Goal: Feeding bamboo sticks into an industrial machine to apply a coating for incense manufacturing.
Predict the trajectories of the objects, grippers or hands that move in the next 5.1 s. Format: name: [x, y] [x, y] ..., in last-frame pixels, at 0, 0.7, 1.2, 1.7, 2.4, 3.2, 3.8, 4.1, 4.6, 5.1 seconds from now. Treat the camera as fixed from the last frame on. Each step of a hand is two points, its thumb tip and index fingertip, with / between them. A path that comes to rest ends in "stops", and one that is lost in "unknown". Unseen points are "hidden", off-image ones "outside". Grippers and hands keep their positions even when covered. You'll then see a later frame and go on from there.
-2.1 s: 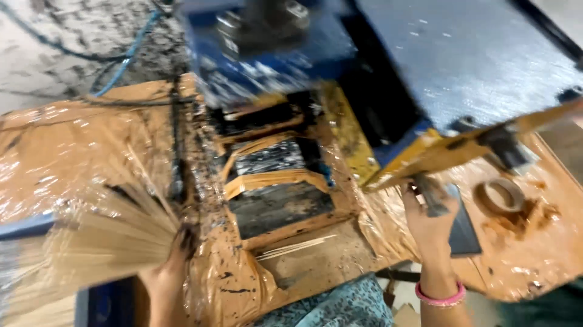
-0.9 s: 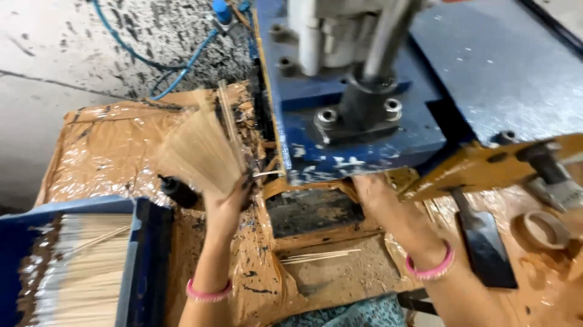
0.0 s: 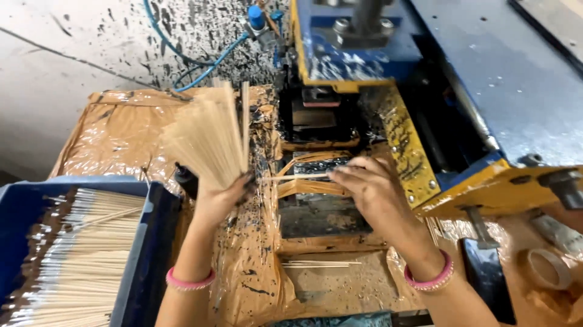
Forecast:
bundle of bamboo sticks: [214, 144] [228, 150] [295, 238] [244, 135] [199, 195] [243, 129] [204, 172] [236, 250] [240, 131] [245, 133]
single bamboo stick: [301, 176] [325, 181] hidden hidden hidden hidden hidden hidden hidden hidden
single bamboo stick: hidden hidden [334, 247] [312, 174] hidden hidden hidden hidden hidden hidden
single bamboo stick: hidden hidden hidden hidden hidden hidden hidden [319, 245] [309, 171] [302, 174]
left hand: [248, 179]/[248, 170] [253, 189]/[254, 175] [272, 259]/[282, 237] [267, 173]/[270, 164] [234, 225]/[237, 217] [266, 171]/[269, 157] [234, 204]/[233, 192] [259, 252]/[263, 242] [263, 171]/[266, 158] [270, 174]/[273, 164]
right hand: [347, 188]/[331, 179] [389, 200]/[383, 192] [371, 251]/[367, 232] [369, 184]/[350, 171] [441, 241]/[445, 230] [366, 183]/[349, 163] [416, 221]/[418, 218] [386, 251]/[380, 237] [366, 182]/[349, 168] [375, 192]/[365, 184]

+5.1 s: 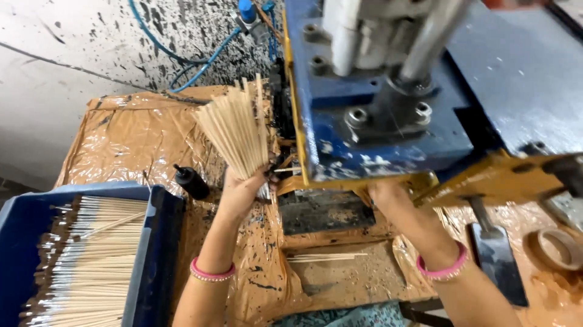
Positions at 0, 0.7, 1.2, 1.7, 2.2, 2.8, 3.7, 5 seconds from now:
bundle of bamboo sticks: [237, 132] [276, 231] [238, 128] [238, 189] [277, 256] [236, 127] [286, 231] [173, 237]
single bamboo stick: hidden [325, 238] [310, 162] [321, 176] hidden hidden hidden hidden
single bamboo stick: hidden hidden hidden hidden [317, 248] [302, 160] hidden hidden
left hand: [265, 171]/[267, 161] [269, 261]/[272, 237] [266, 165]/[269, 153] [256, 206]/[257, 199] [255, 253]/[264, 249] [263, 166]/[265, 156] [263, 257]/[271, 233] [202, 239]/[208, 232]
right hand: [374, 181]/[364, 174] [364, 234]/[358, 219] [364, 176]/[346, 157] [384, 186]/[378, 182] [359, 237]/[351, 217] [359, 172]/[343, 156] [372, 230]/[364, 208] [409, 218]/[415, 209]

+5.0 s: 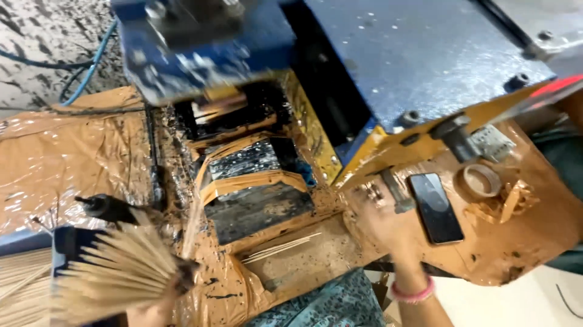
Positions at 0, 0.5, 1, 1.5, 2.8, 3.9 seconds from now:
bundle of bamboo sticks: [123, 272] [162, 157] hidden hidden [179, 203] [157, 139]
single bamboo stick: [193, 223] [257, 177] hidden hidden hidden hidden
left hand: [159, 265]/[164, 255] [207, 187]/[210, 180] [148, 269]/[147, 253] unknown
right hand: [365, 200]/[369, 190] [309, 182]/[290, 174] [224, 177]/[200, 162] [375, 199]/[375, 189] [327, 169]/[319, 161] [304, 162]/[285, 149]

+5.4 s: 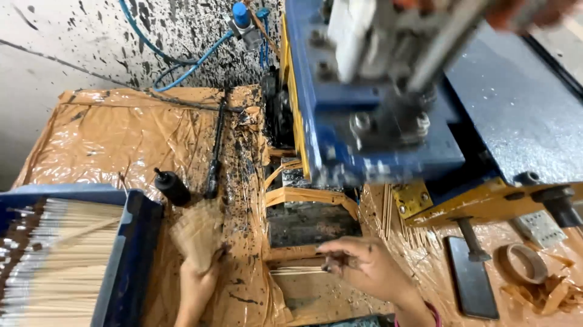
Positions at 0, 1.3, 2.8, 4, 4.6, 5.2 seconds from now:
bundle of bamboo sticks: [198, 234] [237, 144] [217, 138] [293, 239] [233, 140] [188, 200]
single bamboo stick: hidden hidden hidden [333, 247] [290, 176] hidden
left hand: [220, 258]/[223, 246] [267, 180]/[270, 173] [252, 178]/[254, 170] [271, 254]/[269, 232] [259, 176]/[265, 165] [231, 226]/[232, 219]
right hand: [332, 262]/[324, 248] [364, 189]/[345, 175] [360, 189]/[342, 171] [368, 248]/[362, 227] [360, 194]/[351, 178] [438, 235]/[441, 228]

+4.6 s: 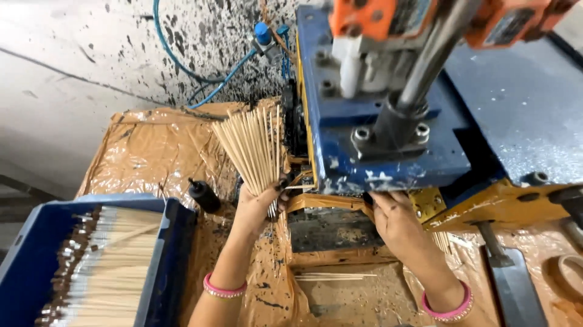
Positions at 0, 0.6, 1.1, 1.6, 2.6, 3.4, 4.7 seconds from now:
bundle of bamboo sticks: [253, 153] [213, 208] [246, 174] [255, 155] [276, 219] [245, 153] [255, 156]
single bamboo stick: hidden [246, 192] [325, 216] [308, 188] hidden hidden hidden
single bamboo stick: hidden hidden hidden hidden [333, 237] [328, 182] hidden
left hand: [278, 186]/[283, 176] [252, 233]/[253, 227] [271, 213]/[273, 197] [282, 187]/[285, 175] [287, 252]/[291, 235] [273, 194]/[278, 181] [281, 188]/[283, 176]
right hand: [378, 205]/[369, 189] [464, 249]/[467, 242] [375, 225]/[368, 213] [383, 209]/[376, 200] [378, 238]/[372, 227] [393, 203]/[384, 189] [380, 205]/[377, 197]

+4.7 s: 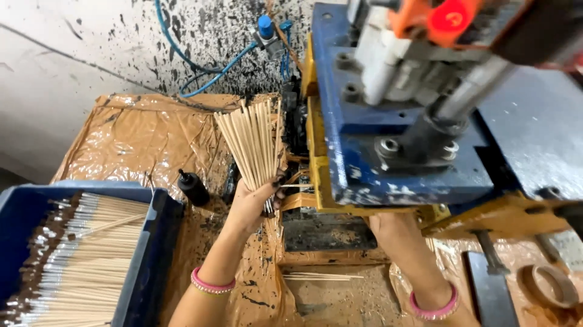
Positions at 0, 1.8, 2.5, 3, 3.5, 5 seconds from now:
bundle of bamboo sticks: [251, 147] [242, 181] [253, 149] [266, 145] [198, 195] [196, 228]
single bamboo stick: hidden hidden [326, 197] [309, 185] hidden hidden
left hand: [276, 182]/[279, 171] [259, 211]/[262, 203] [277, 190]/[281, 182] [288, 182]/[291, 171] [240, 223]/[242, 216] [224, 245]/[225, 238]

